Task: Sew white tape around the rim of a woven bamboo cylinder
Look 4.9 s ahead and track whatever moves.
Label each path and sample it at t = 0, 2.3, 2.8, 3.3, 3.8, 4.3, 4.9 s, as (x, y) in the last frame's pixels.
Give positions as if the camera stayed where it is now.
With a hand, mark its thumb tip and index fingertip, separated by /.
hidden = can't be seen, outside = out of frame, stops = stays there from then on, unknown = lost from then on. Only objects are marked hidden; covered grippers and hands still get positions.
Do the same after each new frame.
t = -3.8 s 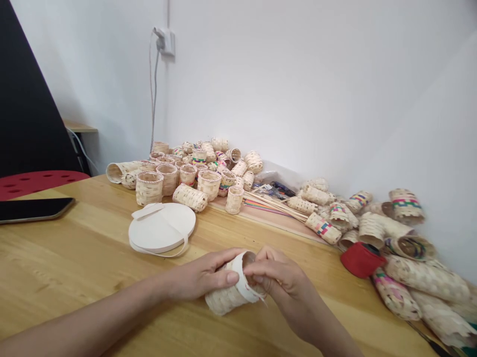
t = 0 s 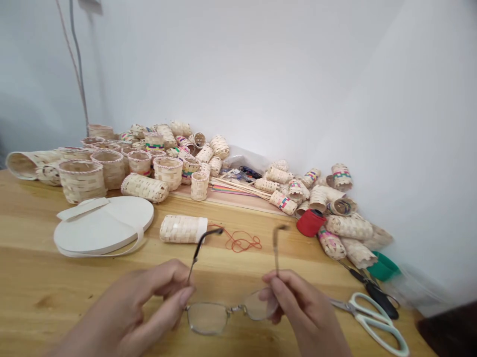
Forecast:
thin-framed eyeglasses: (235, 308) (285, 221) (285, 221) (285, 225) (281, 221) (287, 224) (284, 226)
right hand: (269, 279)/(262, 292) (289, 226)/(288, 216) (278, 234)/(279, 229) (293, 223)/(294, 219) (279, 220)/(280, 217) (283, 212)/(283, 209) (289, 228)/(284, 218)

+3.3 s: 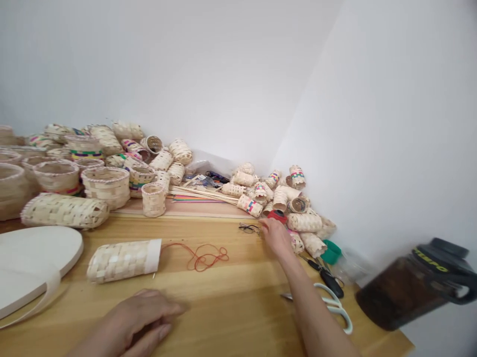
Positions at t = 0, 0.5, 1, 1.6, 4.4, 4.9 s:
right hand: (258, 226)/(259, 222) (246, 225)/(247, 221) (249, 216)/(249, 213) (255, 231)/(251, 222) unknown

